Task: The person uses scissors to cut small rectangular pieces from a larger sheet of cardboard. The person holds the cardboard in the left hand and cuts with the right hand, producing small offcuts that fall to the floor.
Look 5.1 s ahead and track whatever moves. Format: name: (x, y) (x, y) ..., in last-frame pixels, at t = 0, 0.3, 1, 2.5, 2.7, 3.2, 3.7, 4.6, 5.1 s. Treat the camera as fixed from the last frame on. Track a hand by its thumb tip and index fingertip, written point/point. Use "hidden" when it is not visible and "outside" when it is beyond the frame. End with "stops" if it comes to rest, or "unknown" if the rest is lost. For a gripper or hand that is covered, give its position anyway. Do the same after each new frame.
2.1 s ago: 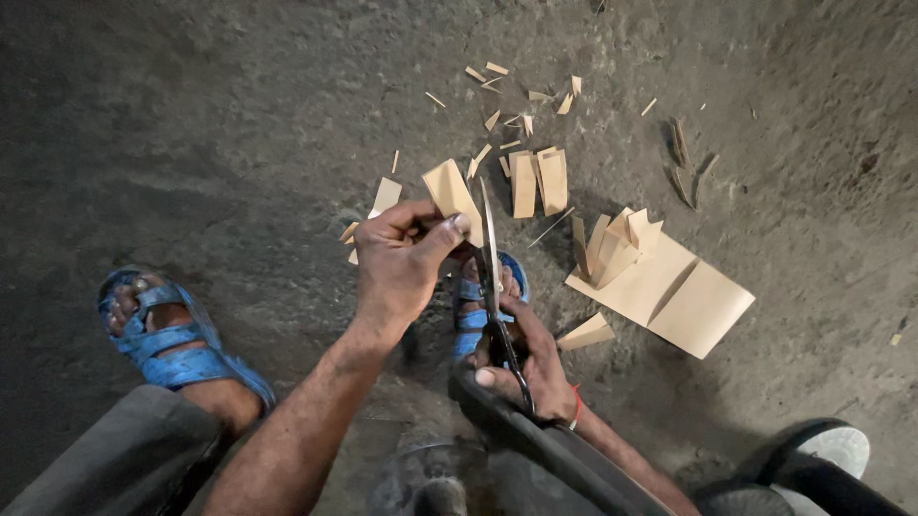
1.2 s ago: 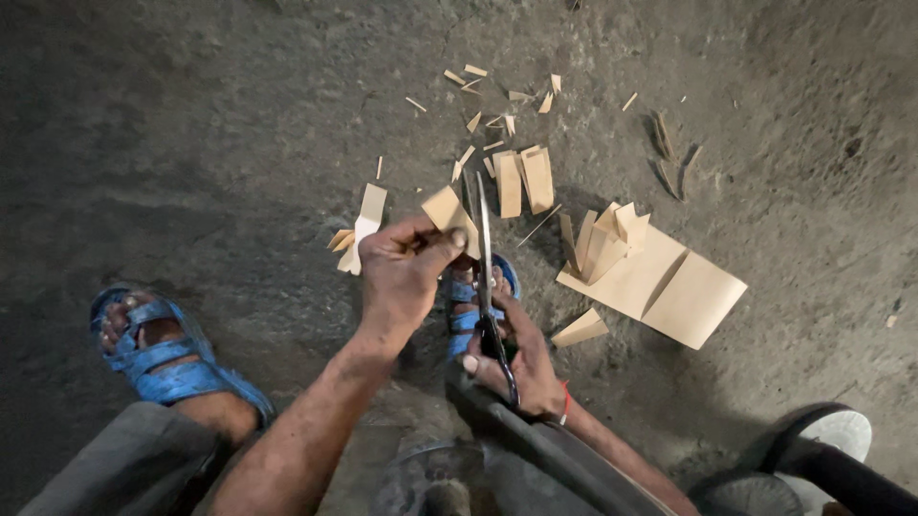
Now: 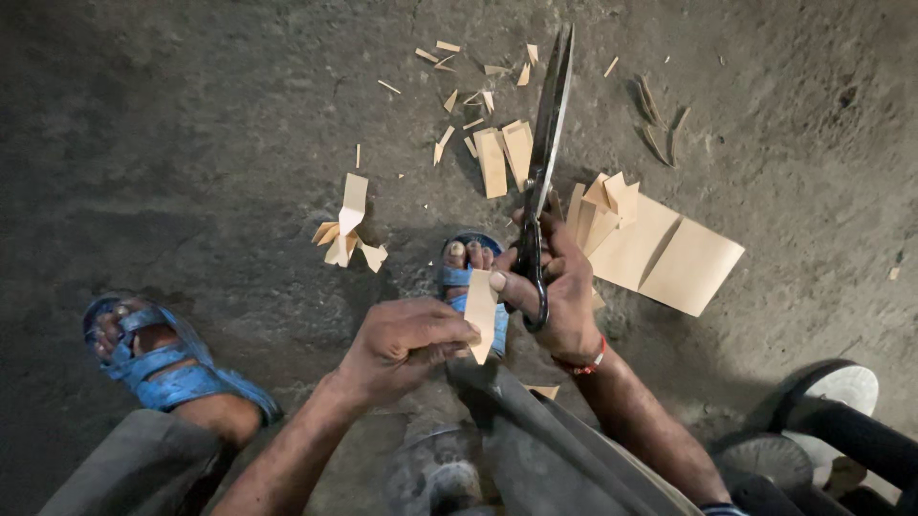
large black-handled scissors: (539, 189) (544, 193) (521, 201) (512, 193) (492, 245) (465, 281) (463, 281) (531, 186) (506, 210)
folded tan cardboard strip: (480, 312) (480, 292) (471, 286) (455, 275) (426, 245) (417, 230) (418, 234) (459, 277) (469, 281)
left hand: (465, 352)/(472, 334) (464, 313)/(468, 302) (456, 299)/(435, 256) (455, 282)/(467, 273) (420, 244)/(432, 248) (419, 229)/(435, 236) (421, 233)/(434, 240) (422, 272)/(462, 270) (432, 274)/(457, 267)
right hand: (493, 277)/(519, 215) (496, 280)/(521, 219) (486, 285)/(509, 223) (472, 280)/(501, 218) (482, 335)/(485, 251) (462, 367)/(464, 285) (463, 353)/(456, 287) (485, 276)/(515, 199) (511, 271)/(485, 239)

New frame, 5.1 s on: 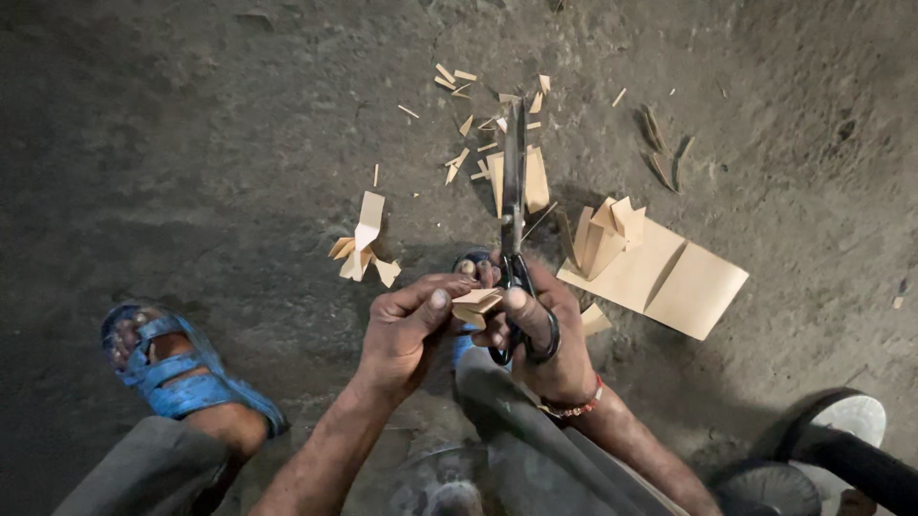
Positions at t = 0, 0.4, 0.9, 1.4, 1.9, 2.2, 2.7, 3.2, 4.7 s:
large black-handled scissors: (512, 236) (516, 233) (493, 250) (535, 236) (519, 250) (523, 243) (480, 312) (467, 298) (460, 301)
folded tan cardboard strip: (476, 304) (475, 306) (482, 322) (474, 287) (452, 290) (468, 291) (397, 229) (401, 220) (447, 206)
left hand: (441, 297)/(465, 290) (441, 298)/(466, 292) (456, 322)/(463, 303) (469, 324)/(471, 307) (457, 336)/(468, 329) (468, 342)/(469, 296) (416, 262)/(410, 236) (426, 251)/(418, 224) (424, 254)/(422, 244)
right hand: (517, 295)/(493, 263) (505, 298)/(490, 262) (481, 316)/(477, 277) (490, 318)/(521, 254) (486, 319)/(497, 281) (495, 318)/(505, 271) (472, 407)/(484, 307) (458, 386)/(462, 310) (468, 399)/(461, 303)

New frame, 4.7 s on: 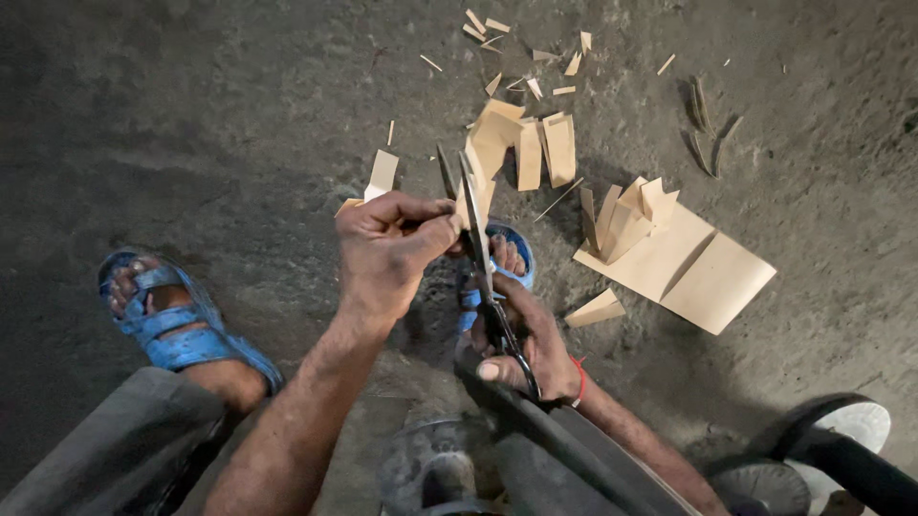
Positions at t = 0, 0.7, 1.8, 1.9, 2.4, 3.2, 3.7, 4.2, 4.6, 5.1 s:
large black-handled scissors: (482, 272) (484, 273) (619, 225) (620, 225) (581, 210) (551, 233) (549, 234) (560, 236) (583, 221) (542, 250)
folded tan cardboard strip: (480, 169) (480, 161) (383, 173) stops
folded tan cardboard strip: (528, 155) (528, 155) (535, 147) (534, 165) (504, 230) (480, 276) (493, 284) (484, 278) (485, 267) (453, 189)
left hand: (449, 219)/(448, 208) (449, 220)/(447, 209) (547, 162)/(539, 117) (541, 163)/(533, 134) (494, 214)/(478, 191) (511, 329)/(517, 272) (473, 298)/(474, 214) (481, 290)/(485, 203) (497, 283)/(496, 264) (465, 202)/(461, 195)
right hand: (484, 376)/(481, 274) (480, 368)/(478, 275) (568, 270)/(591, 239) (570, 268)/(589, 249) (533, 265)/(555, 223) (518, 303)/(512, 248) (525, 310)/(513, 256) (517, 307)/(528, 254) (518, 293)/(560, 236) (533, 343)/(528, 254)

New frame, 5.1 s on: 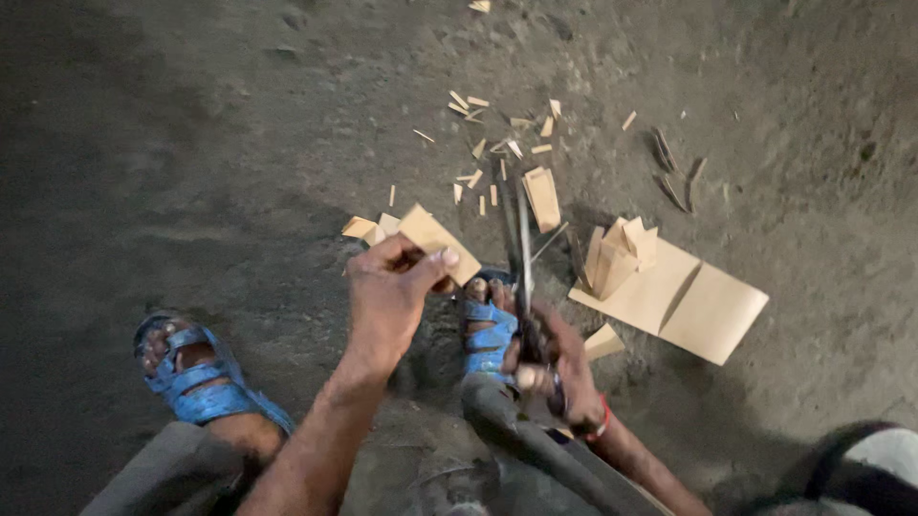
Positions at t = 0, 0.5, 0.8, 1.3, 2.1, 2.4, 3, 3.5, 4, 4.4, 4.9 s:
large black-handled scissors: (524, 294) (488, 313) (491, 313) (488, 310) (530, 246) (501, 279) (492, 323) (490, 310) (494, 311) (492, 301) (556, 234)
folded tan cardboard strip: (439, 245) (437, 224) (444, 230) (448, 240) (466, 286) (482, 336) (444, 218) (448, 227) (450, 229) (453, 234) (495, 319)
left hand: (450, 256)/(447, 250) (451, 238)/(450, 235) (457, 245)/(458, 239) (463, 252)/(464, 239) (486, 306)/(485, 286) (495, 350)/(504, 333) (460, 237)/(456, 229) (462, 244)/(459, 237) (467, 249)/(465, 240) (471, 254)/(470, 245) (497, 346)/(499, 330)
right hand: (519, 380)/(514, 299) (475, 397)/(488, 307) (475, 389)/(482, 315) (474, 380)/(486, 311) (500, 315)/(506, 285) (520, 344)/(488, 334) (495, 416)/(494, 317) (474, 397)/(479, 312) (482, 382)/(490, 311) (482, 368)/(497, 296) (515, 318)/(538, 255)

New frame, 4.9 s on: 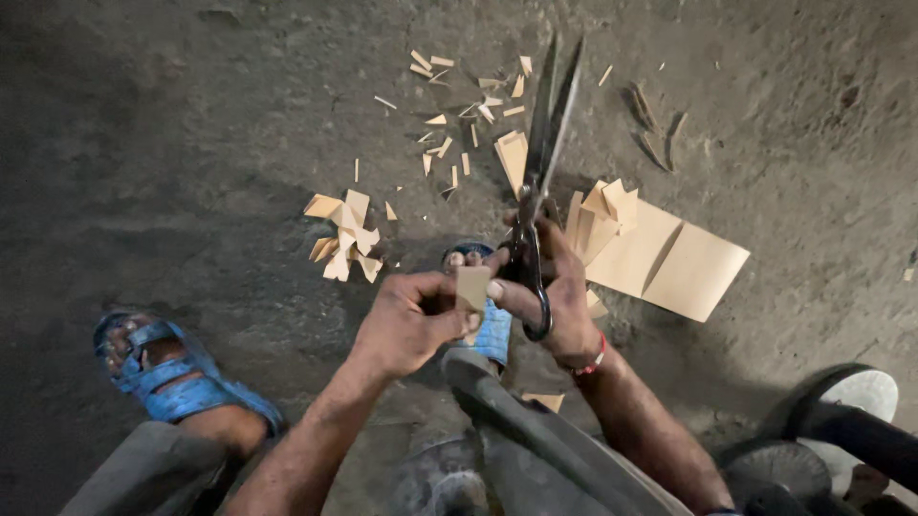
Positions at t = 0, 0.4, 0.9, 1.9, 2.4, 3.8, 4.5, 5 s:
large black-handled scissors: (532, 198) (544, 198) (552, 205) (533, 207) (516, 219) (475, 293) (481, 293) (535, 209)
folded tan cardboard strip: (472, 291) (487, 310) (487, 289) (471, 291) (468, 307) (430, 243) (441, 249) (467, 293)
left hand: (476, 319)/(478, 303) (472, 351)/(483, 322) (469, 305)/(474, 295) (469, 311)/(452, 309) (466, 327)/(441, 328) (434, 238)/(448, 238) (441, 245)/(458, 248) (437, 301)/(467, 282)
right hand: (492, 290)/(514, 221) (500, 284)/(526, 219) (504, 284)/(527, 222) (483, 296)/(513, 230) (483, 310)/(503, 236) (472, 378)/(472, 295) (470, 349)/(477, 275) (490, 293)/(523, 221)

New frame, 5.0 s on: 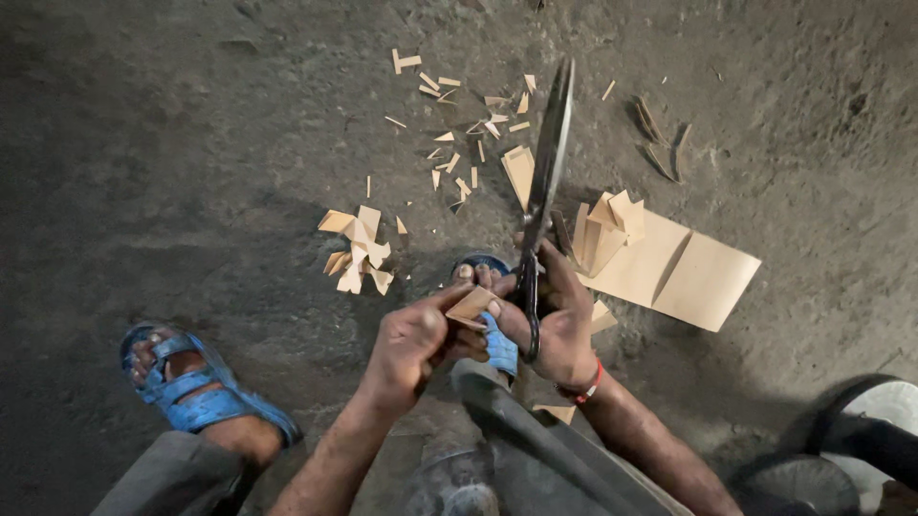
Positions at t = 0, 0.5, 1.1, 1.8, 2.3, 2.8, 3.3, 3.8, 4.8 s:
large black-handled scissors: (536, 222) (522, 239) (519, 243) (517, 246) (514, 244) (547, 236) (528, 245) (496, 296) (480, 294)
folded tan cardboard strip: (472, 305) (483, 312) (480, 317) (482, 319) (481, 311) (467, 295) (477, 291) (412, 240) (412, 219)
left hand: (442, 313)/(472, 294) (452, 310)/(473, 295) (451, 311)/(472, 300) (456, 313)/(474, 300) (453, 297)/(459, 269) (477, 328)/(475, 317) (477, 342)/(486, 313) (428, 267)/(422, 242) (438, 252)/(430, 221)
right hand: (494, 305)/(526, 234) (515, 292)/(498, 277) (505, 304)/(496, 274) (504, 330)/(490, 279) (492, 310)/(491, 267) (493, 321)/(531, 258) (503, 318)/(506, 274) (488, 396)/(495, 296) (475, 368)/(470, 295)

